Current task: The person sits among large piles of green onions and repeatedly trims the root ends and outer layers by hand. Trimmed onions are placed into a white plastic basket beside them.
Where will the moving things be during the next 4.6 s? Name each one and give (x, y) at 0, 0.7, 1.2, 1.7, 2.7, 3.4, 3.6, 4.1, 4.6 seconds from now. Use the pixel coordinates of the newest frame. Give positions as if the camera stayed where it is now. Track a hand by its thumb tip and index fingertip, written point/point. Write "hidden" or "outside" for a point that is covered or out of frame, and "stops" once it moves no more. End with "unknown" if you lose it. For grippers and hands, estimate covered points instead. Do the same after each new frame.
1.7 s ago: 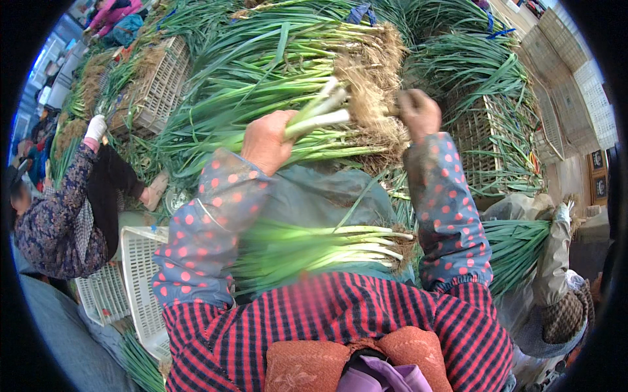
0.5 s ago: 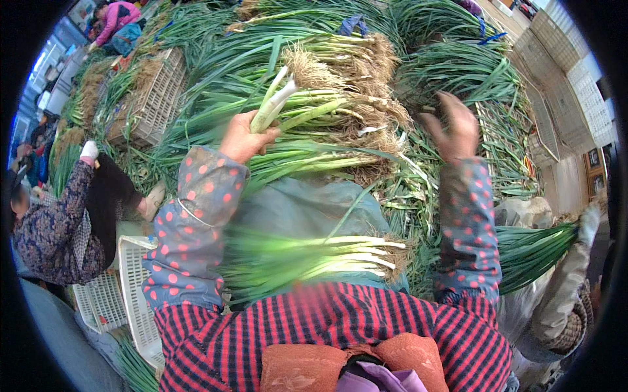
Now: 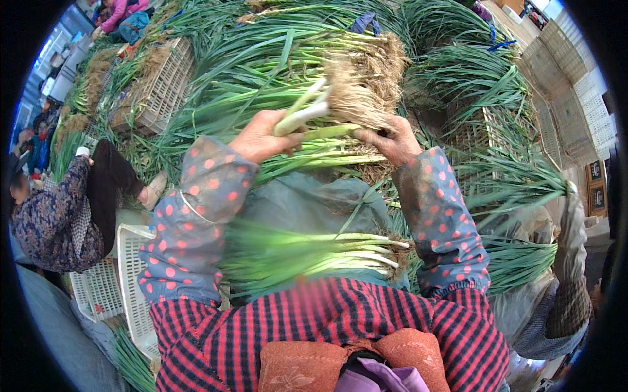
bunch of green onions: (292, 120) (309, 116) (305, 125) (302, 124) (301, 154) (302, 184) (302, 185) (324, 207) (291, 180)
green onion: (314, 134) (321, 139) (326, 145) (325, 141) hidden (326, 161) (327, 162) (338, 176) (331, 150)
left hand: (303, 139)/(304, 134) (322, 135)/(323, 132) (315, 150)/(314, 140) (315, 145)/(310, 136) (309, 163)/(312, 149) (300, 181)/(317, 168) (303, 181)/(318, 168) (325, 193)/(333, 185) (300, 175)/(302, 161)
right hand: (356, 136)/(355, 120) (339, 134)/(339, 123) (411, 104)/(401, 108) (378, 145)/(382, 125) (375, 162)/(374, 165) (406, 138)/(413, 111) (371, 162)/(365, 151) (387, 131)/(386, 135) (394, 149)/(389, 137)

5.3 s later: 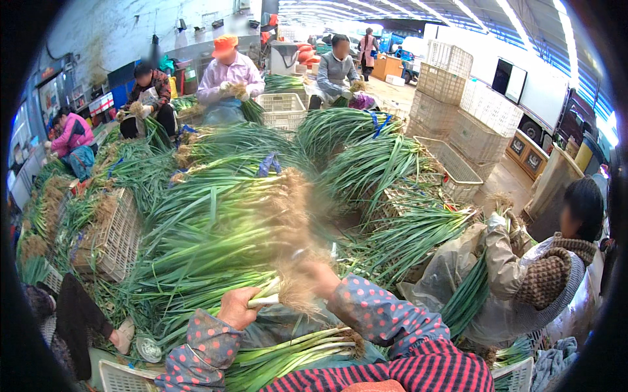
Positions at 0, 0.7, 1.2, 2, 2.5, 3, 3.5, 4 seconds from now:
bunch of green onions: (255, 296) (272, 311) (229, 264) (253, 272) (258, 269) (261, 269) (272, 281) (212, 252)
green onion: (268, 284) (274, 288) (249, 264) (274, 275) (273, 274) hidden hidden hidden
left hand: (264, 303)/(264, 295) (266, 312)/(274, 301) (243, 266)/(243, 272) (266, 274)/(265, 281) (267, 278)/(268, 275) (269, 277)/(267, 283) (279, 292)/(274, 279) (232, 262)/(227, 259)
right hand: (294, 279)/(292, 270) (317, 284)/(321, 277) (274, 259)/(272, 248) (292, 274)/(291, 254) (336, 257)/(331, 247) (298, 271)/(292, 263) (312, 248)/(295, 250) (303, 272)/(300, 266)

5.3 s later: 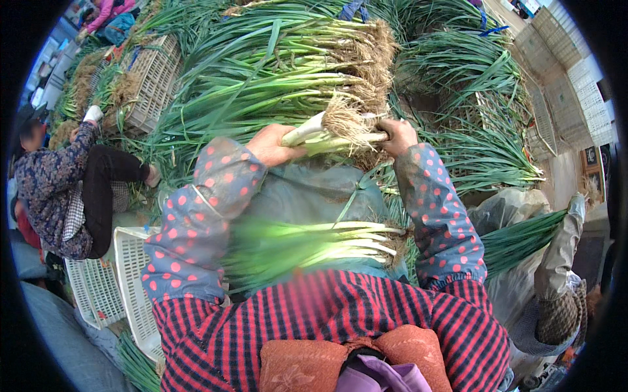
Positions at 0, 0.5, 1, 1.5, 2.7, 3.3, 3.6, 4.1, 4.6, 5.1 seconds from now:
bunch of green onions: (299, 135) (241, 96) (287, 104) (267, 112) (281, 129) (270, 127) (312, 136) (329, 141) (277, 112) (291, 116)
green onion: (329, 144) (275, 88) (315, 109) (302, 114) (314, 140) (320, 136) (334, 141) (340, 147) (302, 124) (318, 129)
left hand: (305, 153)/(304, 144) (259, 112)/(262, 102) (302, 129)/(297, 101) (288, 130)/(286, 124) (296, 150)/(295, 145) (283, 144)/(287, 133) (324, 154)/(327, 141) (329, 155)/(325, 144) (293, 132)/(291, 129) (303, 136)/(299, 137)
right hand: (377, 140)/(374, 129) (380, 119)/(391, 107) (331, 120)/(329, 116) (469, 123)/(463, 128) (430, 126)/(435, 124) (390, 127)/(385, 110) (383, 138)/(382, 124) (390, 141)/(394, 137) (439, 153)/(437, 139) (384, 122)/(384, 103)

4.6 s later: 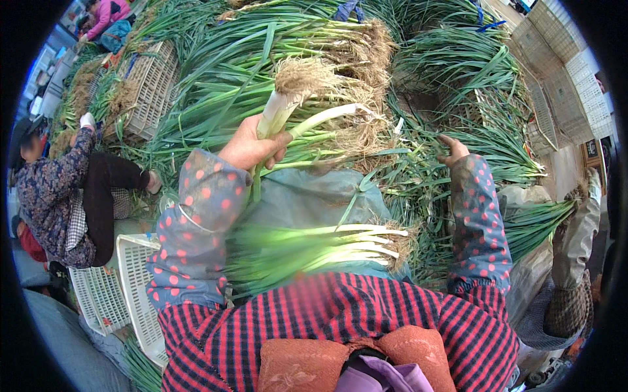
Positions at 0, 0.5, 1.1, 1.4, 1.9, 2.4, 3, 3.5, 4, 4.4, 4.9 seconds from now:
bunch of green onions: (274, 118) (288, 121) (301, 130) (296, 129) (298, 142) (289, 144) (303, 147) (306, 130) (316, 147) (305, 148) (299, 140)
green onion: (299, 129) (313, 134) (324, 138) (318, 152) hidden hidden hidden hidden hidden hidden hidden
green onion: hidden hidden hidden hidden (324, 162) (317, 165) (323, 166) (316, 165) (334, 157) (334, 156) (334, 149)
left hand: (291, 137)/(289, 134) (301, 140)/(297, 141) (314, 147)/(312, 136) (309, 146)/(307, 134) (309, 164)/(307, 156) (298, 171)/(296, 157) (312, 163)/(312, 150) (317, 143)/(315, 132) (322, 165)/(316, 150) (318, 164)/(313, 151) (315, 154)/(313, 141)
right hand: (439, 152)/(437, 138) (382, 123)/(382, 105) (427, 121)/(432, 103) (368, 145)/(364, 131) (369, 167)/(365, 146) (371, 148)/(374, 151) (361, 168)/(375, 161) (349, 152)/(353, 153) (375, 121)/(370, 123) (422, 114)/(411, 119) (382, 156)/(384, 145)

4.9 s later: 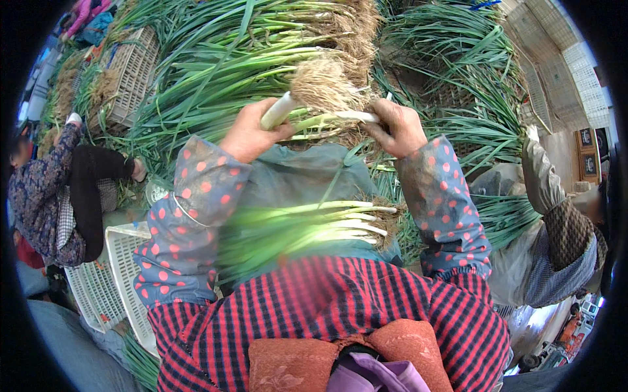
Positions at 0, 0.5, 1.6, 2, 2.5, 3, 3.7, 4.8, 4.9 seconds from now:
bunch of green onions: (277, 114) (264, 82) (297, 90) (303, 200) (297, 206) stops
green onion: hidden hidden hidden (279, 138) (292, 123) (313, 128) (285, 107) (325, 125) (325, 125)
left hand: (294, 127)/(291, 114) (291, 108)/(284, 93) (270, 98)/(280, 83) (362, 228)/(356, 195) (284, 130)/(280, 123) (303, 137)/(301, 134) (279, 115)/(277, 112) (310, 131)/(317, 120) (312, 132)/(318, 122)
right hand: (366, 128)/(368, 117) (409, 126)/(414, 129) (378, 107)/(382, 97) (373, 110)/(374, 100) (331, 126)/(321, 114) (318, 120)/(324, 123) (411, 107)/(422, 109) (341, 127)/(345, 136) (343, 129)/(347, 139)

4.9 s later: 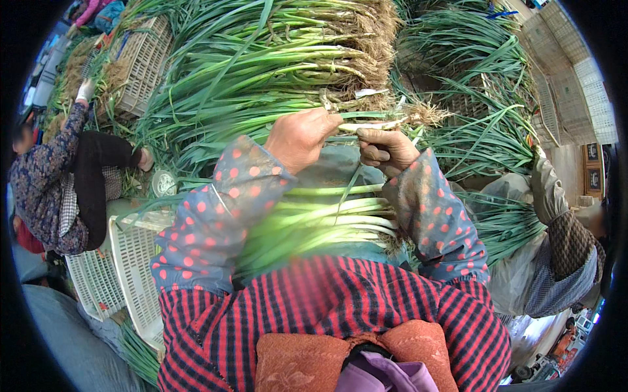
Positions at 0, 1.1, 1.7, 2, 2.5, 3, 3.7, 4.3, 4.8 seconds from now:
green onion: (343, 126) (315, 128) (264, 103) (297, 89) (293, 81) (310, 95) (312, 96) (281, 90) (303, 105)
green onion: hidden hidden (312, 116) (319, 104) (306, 89) (328, 104) (330, 100) (307, 100) (321, 111)
left hand: (330, 132)/(338, 123) (306, 137)/(305, 130) (274, 110)/(272, 110) (293, 95)/(293, 91) (300, 90)/(297, 94) (321, 104)/(317, 105) (324, 102)/(321, 98) (292, 102)/(293, 102) (306, 113)/(304, 113)
right hand: (362, 132)/(365, 142) (388, 126)/(389, 105) (351, 126)/(351, 118) (359, 108)/(359, 103) (403, 76)/(402, 76) (337, 107)/(336, 111) (331, 101)/(328, 109) (400, 100)/(407, 83) (343, 114)/(343, 106)

